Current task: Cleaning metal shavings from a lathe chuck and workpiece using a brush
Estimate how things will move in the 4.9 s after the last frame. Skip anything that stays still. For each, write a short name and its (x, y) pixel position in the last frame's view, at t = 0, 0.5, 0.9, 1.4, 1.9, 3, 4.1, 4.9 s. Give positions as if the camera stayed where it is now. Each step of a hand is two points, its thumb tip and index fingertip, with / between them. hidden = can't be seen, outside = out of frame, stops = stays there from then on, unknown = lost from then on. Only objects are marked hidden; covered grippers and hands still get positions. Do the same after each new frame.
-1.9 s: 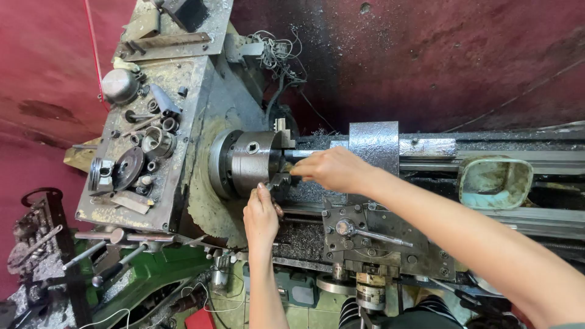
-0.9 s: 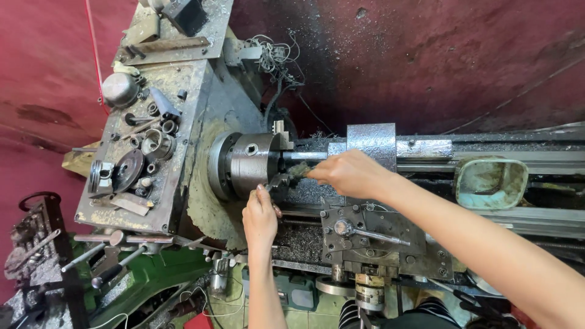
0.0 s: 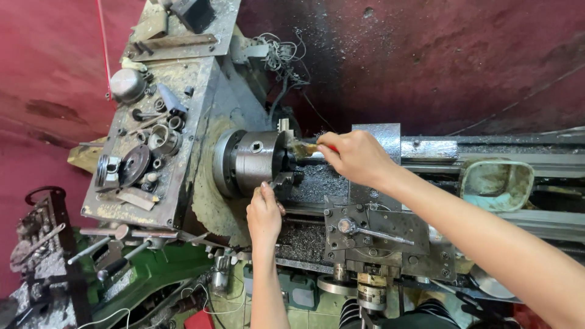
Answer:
red-handled brush: (311, 147) (295, 125) (289, 119) (278, 124) (286, 120) (258, 140) (264, 118) (302, 123)
right hand: (323, 148)/(320, 147) (301, 128)/(300, 125) (292, 118)/(291, 119) (280, 119)/(281, 121) (290, 111)/(290, 118) (260, 132)/(258, 132) (265, 111)/(265, 112) (307, 118)/(306, 117)

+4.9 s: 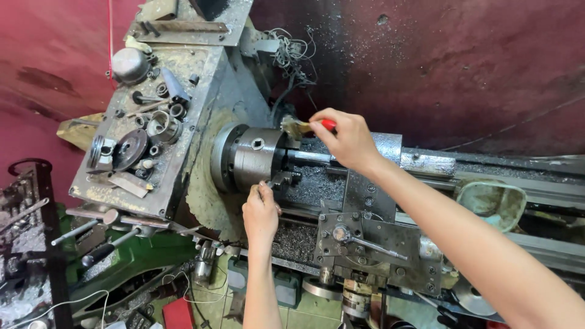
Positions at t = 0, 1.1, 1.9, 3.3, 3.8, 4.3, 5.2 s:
red-handled brush: (307, 126) (313, 135) (316, 134) (328, 136) (328, 132) (318, 139) (298, 120)
left hand: (263, 183)/(272, 196) (262, 184)/(269, 198) (263, 184)/(270, 196) (275, 195)/(267, 185) stops
right hand: (313, 122)/(311, 121) (320, 128)/(318, 130) (327, 130)/(322, 130) (339, 128)/(334, 130) (336, 123)/(335, 125) (322, 130)/(324, 132) (299, 116)/(300, 117)

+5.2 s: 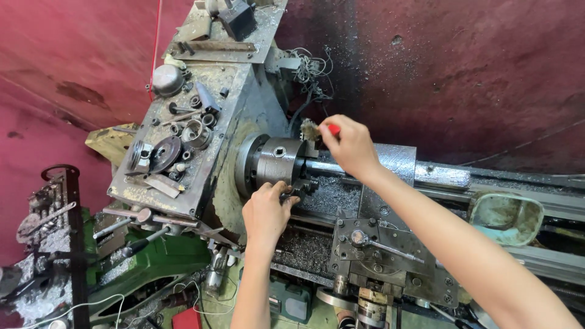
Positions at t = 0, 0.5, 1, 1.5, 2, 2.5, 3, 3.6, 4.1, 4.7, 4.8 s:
red-handled brush: (320, 130) (323, 122) (325, 142) (321, 158) (319, 166) (314, 181) (317, 173) (325, 147) (320, 159) (319, 156) (313, 156)
left hand: (296, 199)/(288, 192) (296, 200)/(289, 192) (295, 200)/(288, 192) (295, 200)/(288, 192) (295, 200)/(278, 184) (295, 200)/(277, 183) (294, 200)/(280, 192) stops
right hand: (321, 126)/(322, 127) (326, 114)/(327, 118) (325, 132)/(329, 139) (325, 144)/(326, 154) (319, 156)/(319, 160) (316, 187)/(316, 184) (319, 180)/(317, 178) (324, 149)/(324, 147) (317, 167)/(321, 166) (314, 159)/(319, 158) (309, 158)/(313, 157)

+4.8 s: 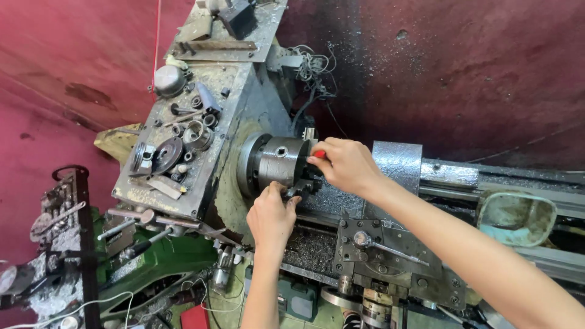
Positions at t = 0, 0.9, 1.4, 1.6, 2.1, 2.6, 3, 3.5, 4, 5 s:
red-handled brush: (316, 156) (317, 131) (317, 136) (316, 134) (324, 126) (333, 157) (329, 155) (343, 142) (332, 161) (341, 163)
right hand: (312, 159)/(315, 158) (311, 130)/(314, 130) (309, 133)/(319, 140) (308, 132)/(318, 138) (322, 119)/(327, 127) (328, 160)/(333, 166) (325, 155)/(328, 163) (351, 133)/(344, 139) (333, 153)/(330, 158) (340, 159)/(342, 164)

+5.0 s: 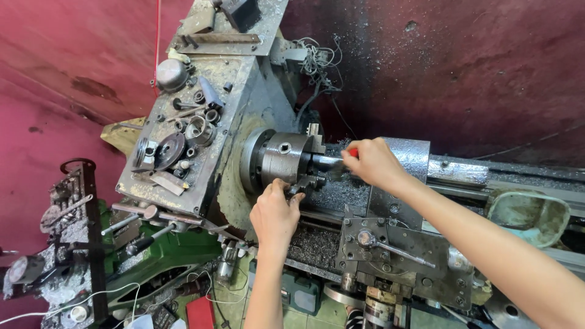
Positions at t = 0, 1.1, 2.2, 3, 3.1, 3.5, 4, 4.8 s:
red-handled brush: (345, 159) (327, 179) (331, 185) (333, 175) (330, 183) (342, 159) (277, 152) (266, 136)
right hand: (344, 155)/(346, 160) (324, 184)/(323, 188) (339, 186)/(332, 182) (341, 178)/(336, 175) (338, 187)/(331, 185) (341, 157)/(344, 154) (270, 143)/(280, 143) (262, 131)/(272, 134)

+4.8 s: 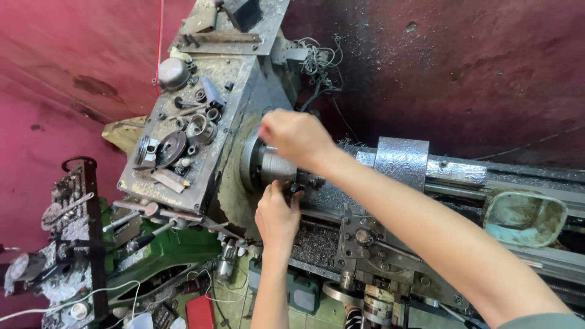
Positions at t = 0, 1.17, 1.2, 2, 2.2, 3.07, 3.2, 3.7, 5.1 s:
red-handled brush: (266, 133) (303, 126) (301, 131) (312, 157) (321, 131) (287, 175) (291, 153) (276, 162) (307, 110)
left hand: (300, 194)/(285, 188) (300, 194)/(285, 187) (300, 193)/(285, 187) (298, 194)/(285, 187) (298, 196)/(285, 190) (299, 194)/(283, 190) (300, 195)/(285, 189) (299, 194)/(285, 189) (300, 160)/(296, 147)
right hand: (262, 129)/(272, 132) (300, 124)/(307, 128) (298, 130)/(304, 134) (315, 152)/(313, 153) (320, 124)/(322, 125) (284, 169)/(287, 167) (285, 151)/(289, 150) (268, 167)/(274, 165) (303, 103)/(305, 104)

